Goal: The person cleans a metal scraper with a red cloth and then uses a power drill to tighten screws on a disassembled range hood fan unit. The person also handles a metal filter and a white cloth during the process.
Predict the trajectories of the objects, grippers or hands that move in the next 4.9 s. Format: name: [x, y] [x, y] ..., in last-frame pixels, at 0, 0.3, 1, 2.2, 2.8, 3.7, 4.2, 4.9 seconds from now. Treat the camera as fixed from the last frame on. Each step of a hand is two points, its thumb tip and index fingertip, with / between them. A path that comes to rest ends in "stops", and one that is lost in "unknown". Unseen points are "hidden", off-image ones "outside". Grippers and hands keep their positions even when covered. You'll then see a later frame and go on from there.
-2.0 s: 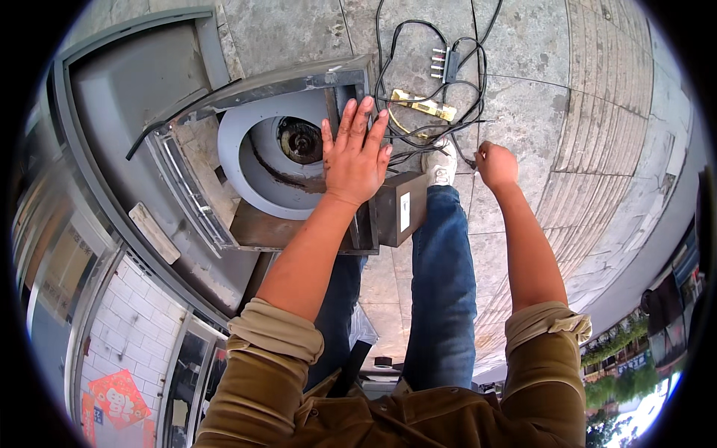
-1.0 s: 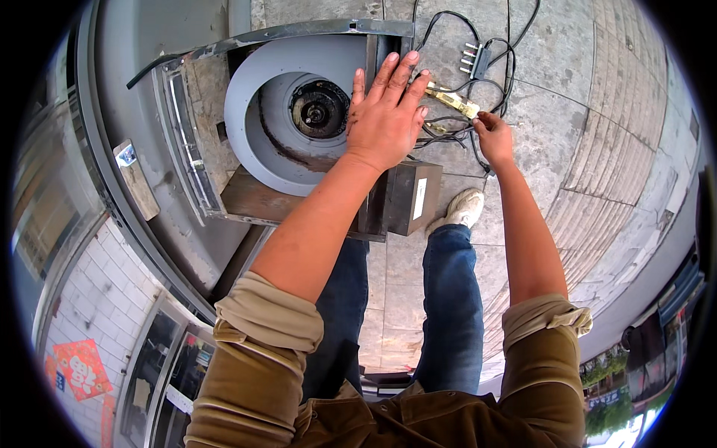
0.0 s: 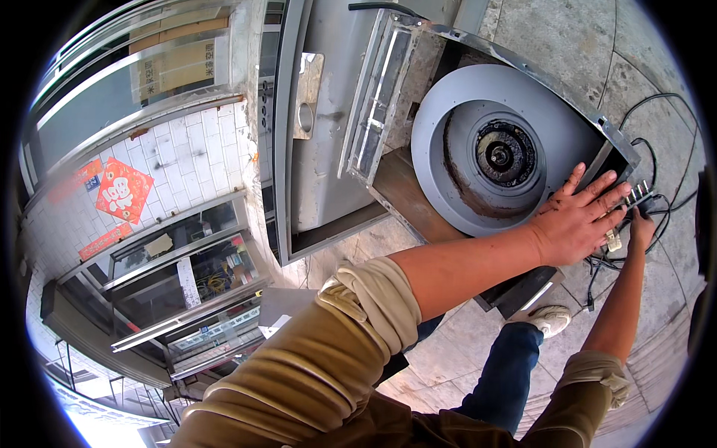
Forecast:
left hand: [602, 241]/[620, 213] [604, 243]/[621, 213] [601, 234]/[619, 203] [298, 425]/[309, 415] outside outside outside [321, 409]/[324, 408]
right hand: [634, 204]/[640, 211] [634, 204]/[639, 213] [601, 305]/[608, 301] outside/[272, 440] [313, 416]/[310, 409] [285, 373]/[284, 366] [291, 379]/[291, 374] [290, 348]/[291, 347]

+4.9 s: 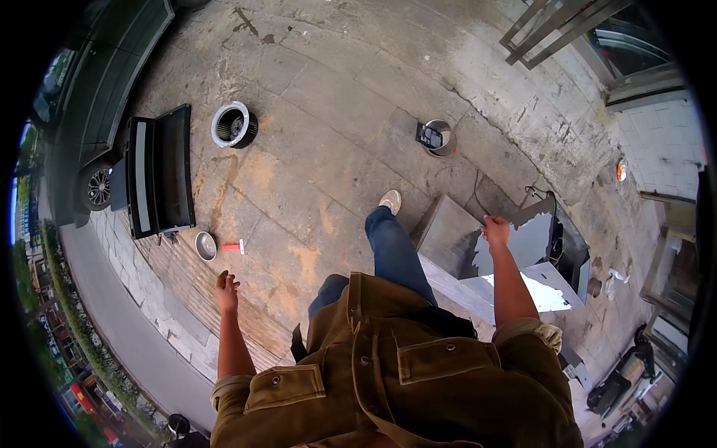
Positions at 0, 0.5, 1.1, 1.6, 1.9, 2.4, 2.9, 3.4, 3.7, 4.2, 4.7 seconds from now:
black screwdriver bit case: [429, 136] [429, 136] [432, 134] [431, 141] [431, 145] [415, 182] [424, 184] stops
steel pot with yellow tools: [438, 137] [438, 137] [438, 140] [429, 147] [425, 150] [412, 174] [418, 177] stops
greasy steel pot: [440, 146] [440, 146] [440, 146] [440, 146] [440, 146] [440, 146] [437, 144] [421, 147] [416, 144] [384, 155] [320, 169]
red-handled metal scraper: hidden hidden hidden [443, 148] [443, 148] [443, 148] [443, 147] [428, 150] [412, 137] [375, 143] [315, 163]
left hand: [229, 273]/[228, 268] [379, 137]/[378, 134] [425, 139]/[422, 138] [412, 153]/[415, 148] [411, 157]/[415, 151] [422, 149]/[423, 145] [428, 141]/[425, 142] [406, 140]/[407, 136] [399, 139]/[399, 136] [365, 148]/[362, 149] [238, 150]/[236, 149]
right hand: [485, 216]/[485, 220] [444, 154]/[450, 159] [442, 152]/[446, 158] [429, 164]/[430, 164] [423, 167]/[424, 167] [410, 190]/[409, 191] [418, 202]/[422, 203] [434, 152]/[444, 147] [421, 156]/[425, 155] [389, 161]/[389, 163] [306, 175]/[312, 173]

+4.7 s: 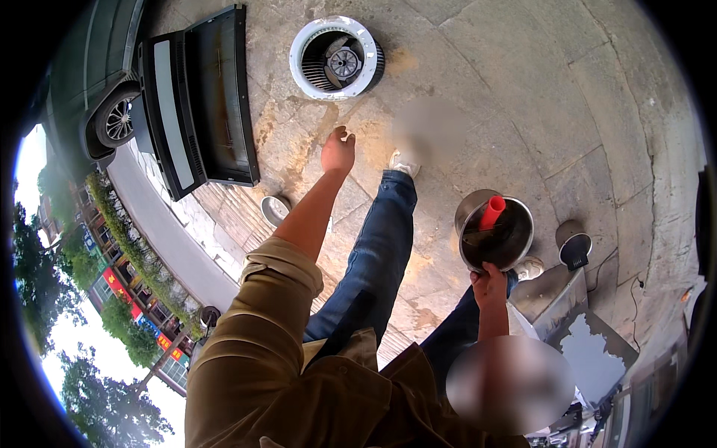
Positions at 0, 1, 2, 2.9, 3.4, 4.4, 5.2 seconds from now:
greasy steel pot: [495, 231] [468, 262] [457, 400] [444, 419] [477, 428] [542, 422] [553, 385]
red-handled metal scraper: [491, 216] [469, 252] [466, 392] [452, 416] [483, 425] [546, 418] [557, 379]
black fan wheel with pale rim: [336, 58] [330, 52] [377, 311] [508, 411] [526, 421] [590, 377] [597, 334]
left hand: [351, 136]/[343, 127] [329, 72]/[320, 61] [368, 370]/[376, 359] [499, 438]/[507, 434] [521, 443]/[526, 440] [586, 397]/[590, 394] [585, 355]/[588, 354]
right hand: [484, 263]/[489, 252] [449, 286]/[456, 276] [438, 403]/[444, 397] [433, 417]/[434, 415] [468, 428]/[470, 425] [534, 425]/[534, 422] [545, 390]/[545, 388]

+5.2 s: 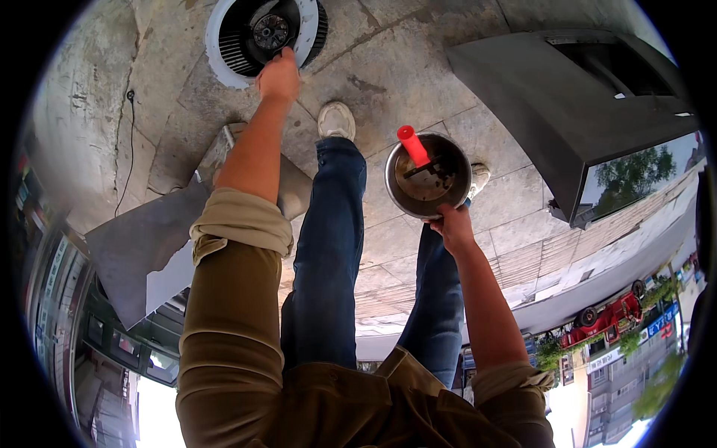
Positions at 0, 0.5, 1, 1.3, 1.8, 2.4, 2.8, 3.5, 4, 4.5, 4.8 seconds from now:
greasy steel pot: [428, 175] [414, 149] [417, 151] [409, 154] [365, 165] [345, 155] [351, 183] hidden hidden [217, 129] [217, 129]
red-handled metal scraper: [414, 150] [396, 127] [364, 181] [353, 201] [362, 173] [319, 176] [335, 178] [241, 131] [323, 156] [325, 152] [326, 150]
pile of small screws: hidden hidden [429, 132] [428, 140] [400, 138] [365, 136] [346, 135] stops
left hand: [290, 69]/[287, 60] [382, 133]/[376, 94] [361, 193]/[348, 178] [365, 202]/[359, 192] [372, 175]/[362, 169] [326, 134]/[324, 140] [351, 178]/[339, 174] [216, 116]/[209, 117] [349, 120]/[335, 110] [349, 126]/[337, 113] [354, 116]/[344, 107]
right hand: [441, 207]/[433, 204] [432, 173]/[430, 173] [437, 167]/[436, 169] [432, 166]/[431, 169] [396, 164]/[397, 169] [415, 234]/[417, 226] [412, 236]/[414, 224] [412, 233]/[413, 221] [407, 234]/[407, 223] [406, 221]/[402, 211] [416, 218]/[412, 209]

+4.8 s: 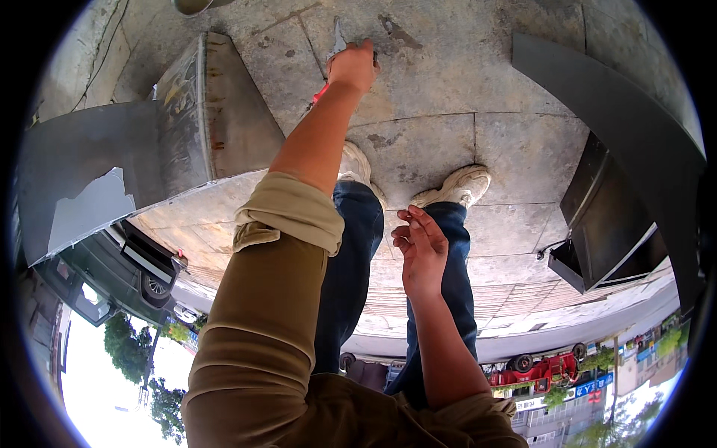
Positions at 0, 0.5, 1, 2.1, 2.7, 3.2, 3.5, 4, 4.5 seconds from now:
red-handled metal scraper: [320, 94] [307, 173] [388, 218] [369, 264] [372, 275] [382, 275] [382, 271] [374, 268] [375, 269]
small dark round cap nut: [373, 58] [410, 204] hidden [409, 193] [403, 199] [401, 196] [395, 194] [388, 189] [387, 192]
left hand: [374, 65]/[365, 50] [397, 236]/[419, 223] [392, 306]/[405, 314] [350, 290]/[382, 268] [341, 295]/[378, 278] [362, 299]/[385, 265] [375, 301]/[377, 255] [362, 295]/[371, 251] [369, 302]/[367, 253]
right hand: [417, 223]/[412, 209] [431, 212]/[407, 200] [416, 213]/[399, 193] [438, 212]/[418, 180] [428, 218]/[410, 192] [418, 219]/[410, 191] [397, 223]/[406, 194] [396, 223]/[401, 197] [393, 225]/[400, 206]

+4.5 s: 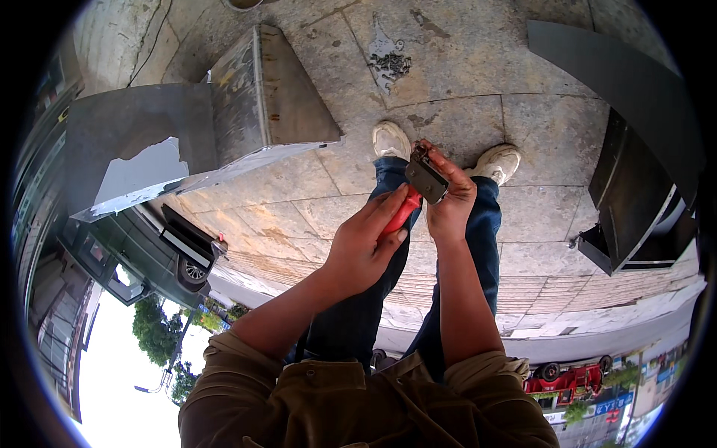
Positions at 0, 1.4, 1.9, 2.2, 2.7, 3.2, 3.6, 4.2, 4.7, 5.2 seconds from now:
red-handled metal scraper: [408, 202] [400, 210] [400, 210] [401, 209] [399, 207] [386, 204] [384, 197] [382, 211] [393, 213] [382, 202]
small dark round cap nut: [420, 152] [432, 161] [424, 159] [422, 161] [422, 162] [416, 170] [410, 168] [414, 159] [417, 159] [409, 158]
left hand: [402, 233]/[401, 187] [377, 237]/[402, 202] [373, 236]/[399, 201] [379, 235]/[400, 199] [371, 234]/[398, 196] [361, 227]/[388, 195] [357, 217]/[381, 180] [357, 232]/[385, 202] [370, 238]/[393, 203] [382, 229]/[380, 183]
right hand: [425, 173]/[429, 155] [451, 159]/[432, 146] [439, 164]/[427, 147] [435, 168]/[422, 152] [437, 165]/[422, 153] [430, 169]/[412, 161] [424, 169]/[400, 166] [429, 164]/[418, 145] [427, 168]/[418, 147] [408, 176]/[412, 152]

